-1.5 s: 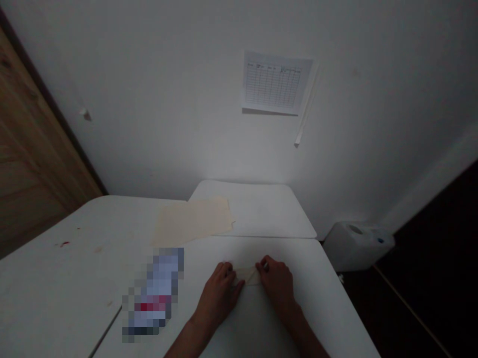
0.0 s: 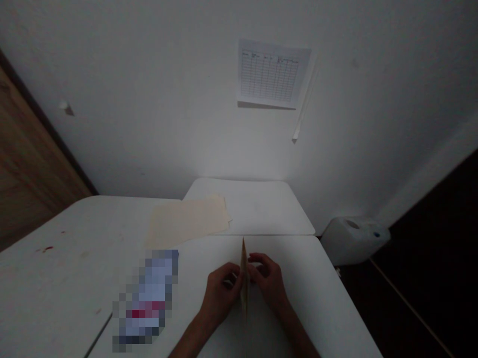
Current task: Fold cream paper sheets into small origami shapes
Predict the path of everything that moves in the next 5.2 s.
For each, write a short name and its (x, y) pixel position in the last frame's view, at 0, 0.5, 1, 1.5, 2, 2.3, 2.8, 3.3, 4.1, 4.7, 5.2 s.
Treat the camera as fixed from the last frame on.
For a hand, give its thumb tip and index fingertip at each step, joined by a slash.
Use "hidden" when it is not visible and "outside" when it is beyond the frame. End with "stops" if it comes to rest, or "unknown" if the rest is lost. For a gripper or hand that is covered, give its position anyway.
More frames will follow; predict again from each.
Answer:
cream origami paper boat: (244, 274) (247, 275) (247, 279) (245, 280) (246, 286) (245, 289) (238, 285) (235, 271) (234, 266) (250, 285) (246, 302)
left hand: (246, 274)/(245, 279) (240, 269)/(241, 271) (242, 270)/(241, 269) (241, 268)/(241, 271) (238, 268)/(237, 255) (234, 263)/(236, 257) (225, 261)/(225, 259) (219, 258)/(218, 257) (230, 264)/(226, 259) (233, 270)/(237, 263) (245, 282)/(245, 287)
right hand: (249, 265)/(249, 257) (256, 261)/(254, 253) (247, 271)/(249, 255) (250, 267)/(248, 265) (251, 274)/(247, 274) (251, 280)/(245, 281) (243, 281)/(241, 277) (250, 273)/(248, 272) (249, 272)/(249, 262) (270, 267)/(264, 264) (257, 267)/(255, 267)

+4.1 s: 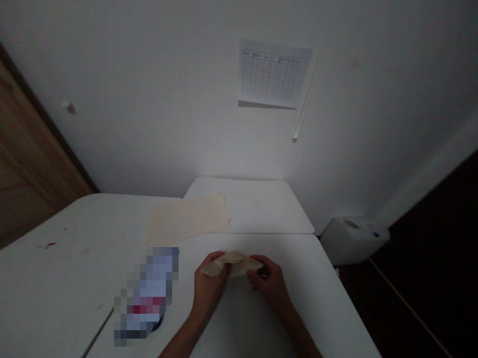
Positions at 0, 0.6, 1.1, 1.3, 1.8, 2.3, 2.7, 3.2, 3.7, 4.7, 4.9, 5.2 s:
cream origami paper boat: (233, 264) (249, 283) (245, 299) (246, 300) (247, 315) (248, 316) (241, 302) (246, 285) (242, 288) (241, 284) (239, 286) (234, 278)
left hand: (229, 262)/(226, 256) (233, 267)/(237, 260) (244, 279)/(244, 285) (244, 279)/(244, 284) (248, 275)/(243, 283) (246, 276)/(244, 283) (239, 269)/(241, 273) (243, 272)/(245, 273) (240, 268)/(243, 268) (232, 263)/(224, 246) (229, 259)/(227, 253) (221, 257)/(219, 250)
right hand: (248, 270)/(249, 260) (269, 265)/(264, 262) (257, 265)/(255, 265) (256, 263)/(254, 267) (247, 274)/(245, 276) (246, 272)/(244, 277) (243, 273)/(241, 272) (247, 269)/(245, 273) (245, 273)/(244, 281) (246, 281)/(247, 291) (245, 283)/(245, 291) (244, 279)/(242, 271)

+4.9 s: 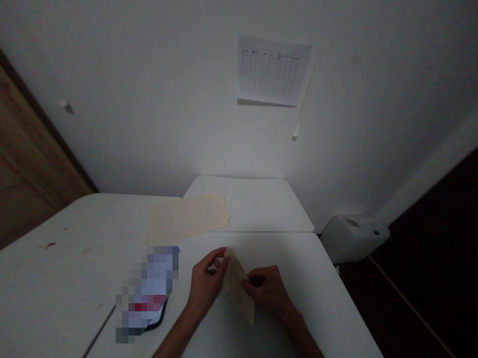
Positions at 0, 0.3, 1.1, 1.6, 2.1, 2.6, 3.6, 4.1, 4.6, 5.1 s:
cream origami paper boat: (239, 284) (234, 276) (241, 271) (241, 282) (243, 273) (243, 268) (242, 279) (241, 278) (242, 278) (252, 266)
left hand: (229, 258)/(227, 252) (221, 255)/(219, 249) (226, 272)/(232, 262) (232, 279)/(236, 281) (226, 270)/(232, 264) (224, 267)/(228, 257) (236, 271)/(237, 265) (239, 266)/(239, 271) (239, 266)/(241, 273) (250, 297)/(248, 279)
right hand: (245, 281)/(245, 289) (244, 277)/(242, 269) (257, 271)/(251, 265) (251, 277)/(243, 276) (263, 268)/(253, 265) (262, 262)/(258, 260) (260, 260)/(258, 254) (247, 266)/(245, 265) (250, 266)/(249, 271) (260, 257)/(257, 263)

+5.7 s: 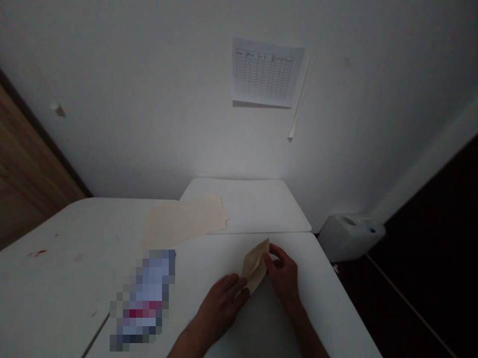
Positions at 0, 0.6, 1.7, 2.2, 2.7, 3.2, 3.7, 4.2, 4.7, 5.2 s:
cream origami paper boat: (255, 267) (259, 270) (260, 271) (259, 271) (258, 271) (257, 271) (248, 291) (244, 299) (246, 278) (286, 243)
left hand: (242, 293)/(249, 293) (240, 298)/(249, 293) (241, 298)/(248, 294) (242, 300)/(250, 295) (242, 299)/(248, 296) (241, 299)/(247, 298) (243, 279)/(243, 278) (244, 281)/(239, 302) (234, 267)/(238, 268) (231, 266)/(233, 265)
right hand: (265, 253)/(266, 245) (275, 250)/(272, 249) (277, 250)/(273, 251) (277, 250)/(273, 252) (277, 250)/(272, 253) (277, 251)/(272, 254) (264, 260)/(258, 260) (258, 264)/(253, 264) (270, 257)/(266, 256) (307, 247)/(305, 249)

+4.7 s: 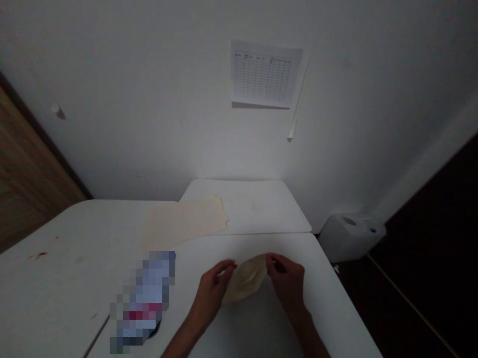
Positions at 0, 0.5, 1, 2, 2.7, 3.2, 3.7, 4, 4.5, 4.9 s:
cream origami paper boat: (246, 279) (287, 244) (284, 245) (295, 244) stops
left hand: (234, 268)/(238, 269) (231, 267)/(233, 266) (232, 268)/(233, 267) (230, 269)/(233, 267) (230, 269)/(233, 265) (213, 238)/(214, 236) (210, 231)/(205, 224) (208, 231)/(205, 231) (199, 233)/(201, 234) (201, 228)/(198, 233)
right hand: (269, 257)/(266, 257) (307, 248)/(305, 250) (300, 250)/(298, 252) (310, 252)/(309, 249) (303, 249)/(304, 249) (272, 258)/(269, 257) (260, 266)/(254, 266) stops

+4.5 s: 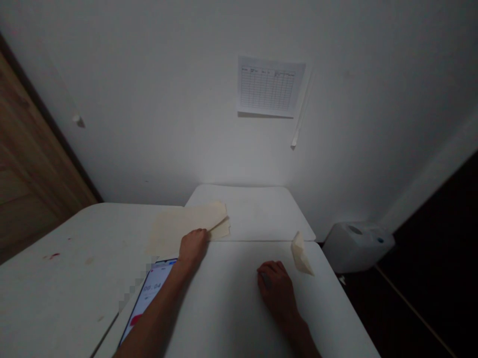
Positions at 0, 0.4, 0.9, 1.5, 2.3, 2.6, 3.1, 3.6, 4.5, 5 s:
flat cream paper sheet: (187, 226) (186, 225) (181, 221) (196, 228) (242, 251) (258, 241) (260, 237) (252, 248) (251, 243) (241, 281)
left hand: (203, 238)/(205, 240) (206, 233)/(202, 238) (199, 222)/(199, 222) (220, 241)/(228, 237) (220, 248)/(219, 239) (212, 243)/(208, 242) (227, 256)/(223, 237) (241, 267)/(248, 267) (216, 251)/(213, 252) (208, 263)/(203, 260)
right hand: (263, 274)/(257, 274) (263, 275)/(257, 275) (263, 275)/(257, 275) (269, 265)/(267, 262) (280, 260)/(282, 256) (288, 258)/(291, 256) (291, 257)/(294, 255) (287, 260)/(290, 253) (276, 261)/(276, 266) (276, 272)/(279, 261)

